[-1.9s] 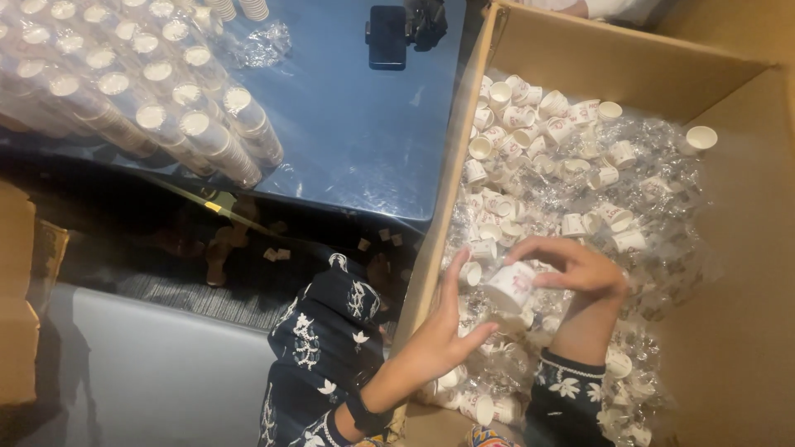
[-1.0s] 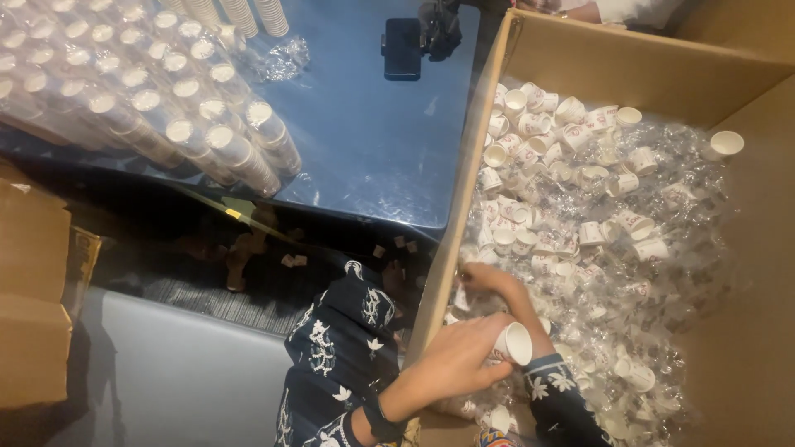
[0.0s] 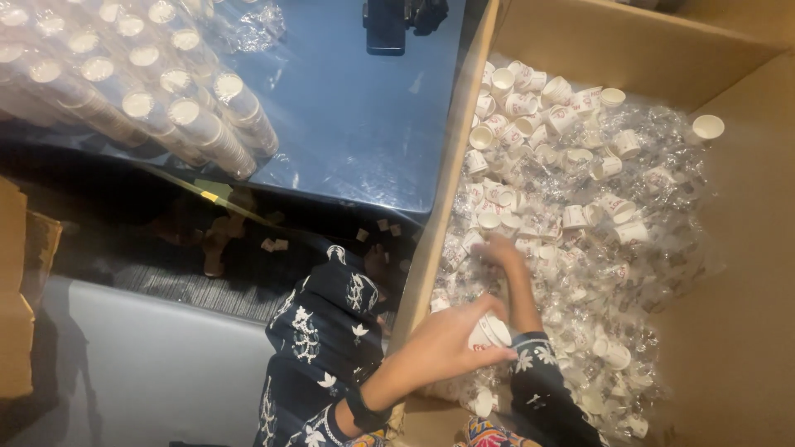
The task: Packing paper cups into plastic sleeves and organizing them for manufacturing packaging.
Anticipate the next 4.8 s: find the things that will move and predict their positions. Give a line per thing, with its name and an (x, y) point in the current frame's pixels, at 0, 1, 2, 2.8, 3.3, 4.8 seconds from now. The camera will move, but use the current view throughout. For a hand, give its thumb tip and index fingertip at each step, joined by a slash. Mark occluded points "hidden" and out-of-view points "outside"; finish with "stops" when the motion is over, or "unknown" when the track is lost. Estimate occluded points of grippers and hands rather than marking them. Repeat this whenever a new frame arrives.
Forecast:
stack of white paper cups: (488, 335) (485, 333) (484, 329) (492, 326) (488, 323) (481, 301)
white paper cup with red print: hidden (504, 212) (495, 319) hidden hidden hidden
left hand: (513, 360)/(500, 320) (505, 344)/(502, 312) (499, 336)/(483, 272) (513, 340)/(513, 302) (513, 342)/(507, 296) (497, 309)/(481, 252)
right hand: (472, 245)/(483, 235) (494, 224)/(499, 204) (513, 337)/(480, 317) (505, 238)/(511, 236) (498, 234)/(501, 234) (531, 301)/(499, 278)

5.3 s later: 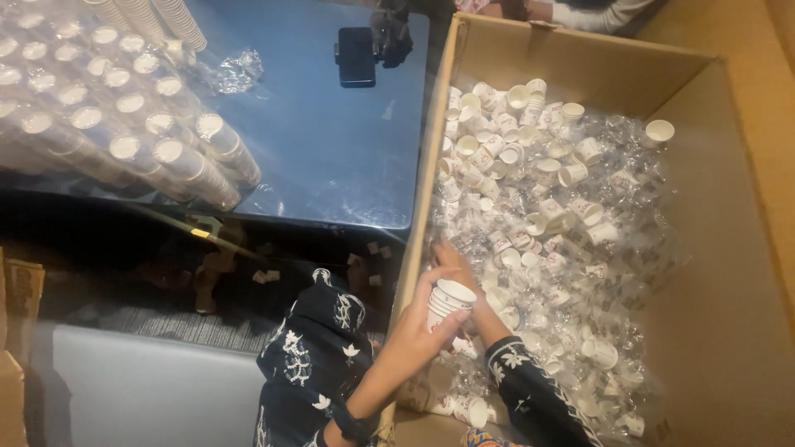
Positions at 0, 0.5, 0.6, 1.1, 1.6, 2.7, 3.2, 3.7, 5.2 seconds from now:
stack of white paper cups: (448, 304) (443, 311) (443, 309) (440, 315) (438, 314) (444, 319) (452, 319) (461, 332) (459, 336)
white paper cup with red print: hidden hidden hidden hidden (446, 250) (452, 298) hidden hidden hidden
left hand: (463, 314)/(453, 272) (460, 318)/(451, 272) (462, 318)/(451, 274) (459, 323)/(451, 279) (456, 321)/(448, 277) (467, 335)/(450, 276) (470, 330)/(456, 275) (481, 349)/(472, 298) (480, 350)/(473, 299)
right hand: (435, 260)/(433, 253) (445, 258)/(448, 255) (444, 256)/(448, 253) (441, 253)/(442, 256) (443, 252)/(448, 255) (471, 310)/(466, 304) (471, 214)/(467, 222) (496, 247)/(499, 226) (521, 220)/(525, 225)

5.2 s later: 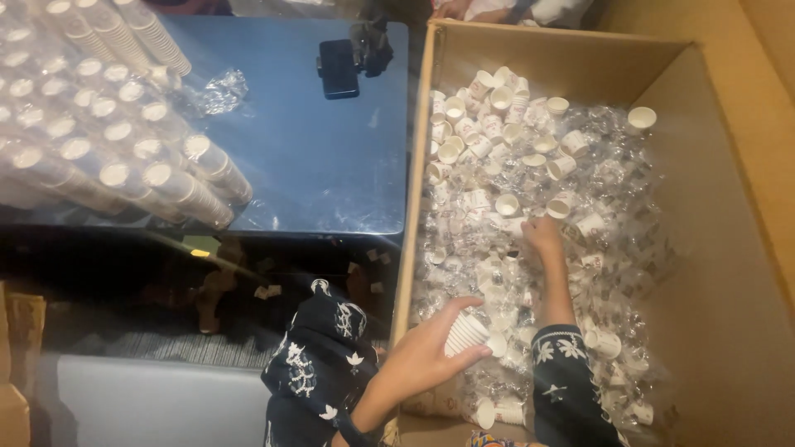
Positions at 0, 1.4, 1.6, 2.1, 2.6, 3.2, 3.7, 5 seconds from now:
stack of white paper cups: (463, 337) (452, 315) (459, 319) (462, 323) (465, 324) (470, 329) (473, 329) (446, 315)
left hand: (485, 350)/(476, 300) (471, 327)/(459, 287) (478, 333)/(467, 292) (479, 336)/(468, 292) (484, 340)/(473, 296) (490, 351)/(479, 300) (495, 352)/(482, 305) (465, 331)/(456, 280)
right hand: (522, 222)/(526, 227) (443, 257)/(442, 243) (447, 263)/(446, 260) (469, 238)/(472, 240) (467, 244)/(465, 233) (456, 235)/(461, 237) (469, 230)/(477, 227) (457, 231)/(469, 214)

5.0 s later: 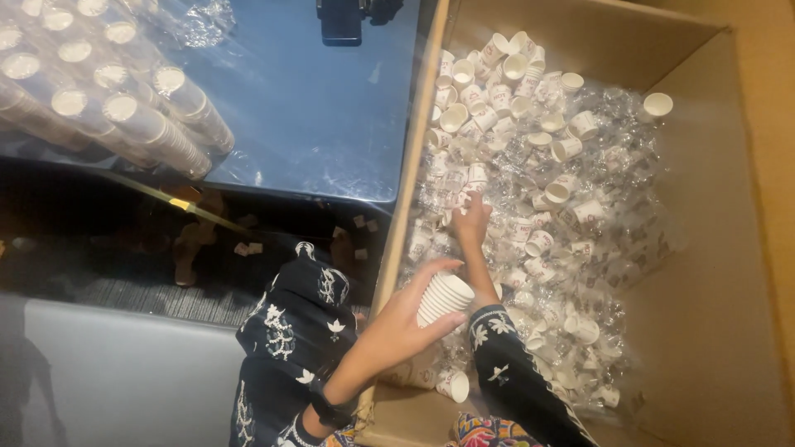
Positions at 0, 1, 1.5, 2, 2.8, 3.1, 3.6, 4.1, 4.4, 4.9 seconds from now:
stack of white paper cups: (443, 300) (442, 301) (451, 311) (454, 316) (454, 319) (455, 320) (446, 312) (451, 325) (464, 319) (460, 319)
white paper cup with red print: hidden hidden (493, 221) (481, 266) hidden hidden hidden hidden hidden hidden
white paper cup with red print: hidden hidden hidden hidden (470, 226) (465, 222) (466, 264) (470, 302) hidden hidden
white paper cup with red print: (559, 189) (559, 189) (559, 189) (559, 189) (559, 189) (559, 189) (559, 189) (559, 189) (578, 188) (522, 183)
left hand: (462, 319)/(457, 264) (458, 320)/(451, 268) (468, 332)/(464, 277) (471, 338)/(459, 271) (470, 341)/(467, 277) (473, 342)/(467, 288) (464, 330)/(447, 275) (475, 343)/(474, 285) (481, 339)/(476, 279) (482, 343)/(474, 277)
right hand: (456, 207)/(471, 191) (475, 224)/(455, 216) (497, 219)/(500, 210) (486, 236)/(473, 227) (468, 197)/(475, 196) (456, 234)/(451, 228) (487, 261)/(485, 273) (474, 322)/(441, 303) (550, 204)/(554, 184) (547, 188)/(534, 186)

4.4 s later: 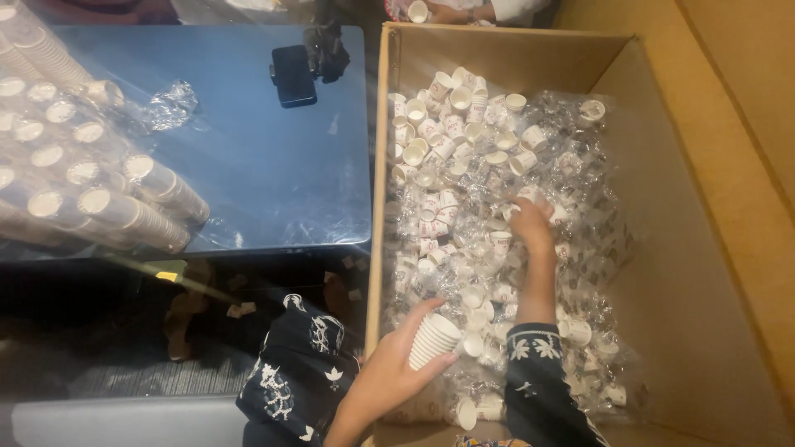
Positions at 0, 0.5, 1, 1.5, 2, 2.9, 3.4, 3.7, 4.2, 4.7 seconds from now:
stack of white paper cups: (434, 343) (430, 343) (418, 333) (444, 355) (441, 350) (411, 348) (438, 354) (436, 352) (406, 343) (404, 352)
white paper cup with red print: (530, 199) (475, 203) (425, 309) hidden hidden hidden hidden hidden hidden hidden
white paper cup with red print: hidden hidden hidden (548, 243) (575, 178) (417, 320) hidden hidden hidden hidden
white paper cup with red print: hidden hidden hidden hidden hidden hidden (498, 233) (485, 210) (411, 317) hidden
left hand: (451, 359)/(440, 301) (453, 362)/(439, 300) (434, 345)/(406, 285) (461, 370)/(451, 313) (460, 367)/(451, 308) (426, 352)/(400, 286) (458, 369)/(449, 306) (458, 373)/(445, 305) (431, 362)/(401, 281) (419, 363)/(411, 317)
right hand: (508, 217)/(509, 198) (498, 205)/(487, 204) (405, 294)/(410, 297) (543, 236)/(548, 242) (575, 180)/(569, 194) (413, 314)/(415, 321) (496, 232)/(499, 216) (487, 208)/(487, 217) (439, 345)/(427, 336) (437, 268)/(434, 257)

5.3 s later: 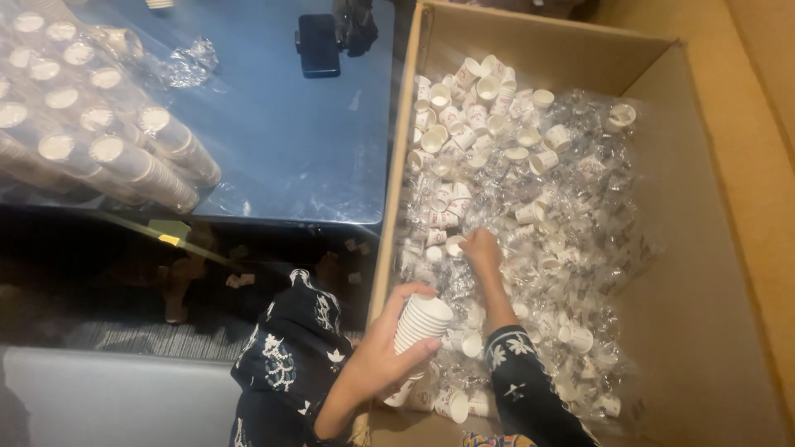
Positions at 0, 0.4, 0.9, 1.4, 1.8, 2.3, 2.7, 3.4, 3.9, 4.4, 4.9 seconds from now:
white paper cup with red print: (457, 246) (472, 227) (483, 231) (481, 264) (491, 275) (434, 301) hidden hidden hidden hidden hidden
left hand: (435, 343)/(431, 294) (438, 346)/(431, 297) (440, 349)/(434, 297) (441, 347)/(436, 297) (440, 347)/(434, 296) (446, 351)/(414, 278) (444, 342)/(429, 276) (444, 349)/(433, 282) (447, 350)/(433, 284) (441, 353)/(413, 272) (449, 354)/(422, 272)
right hand: (462, 242)/(470, 242) (480, 226)/(475, 220) (500, 224)/(501, 218) (506, 256)/(508, 253) (508, 262)/(489, 250) (425, 303)/(399, 277) (408, 256)/(409, 244) (397, 283)/(398, 273) (414, 275)/(405, 269) (437, 279)/(430, 270) (462, 269)/(438, 264)

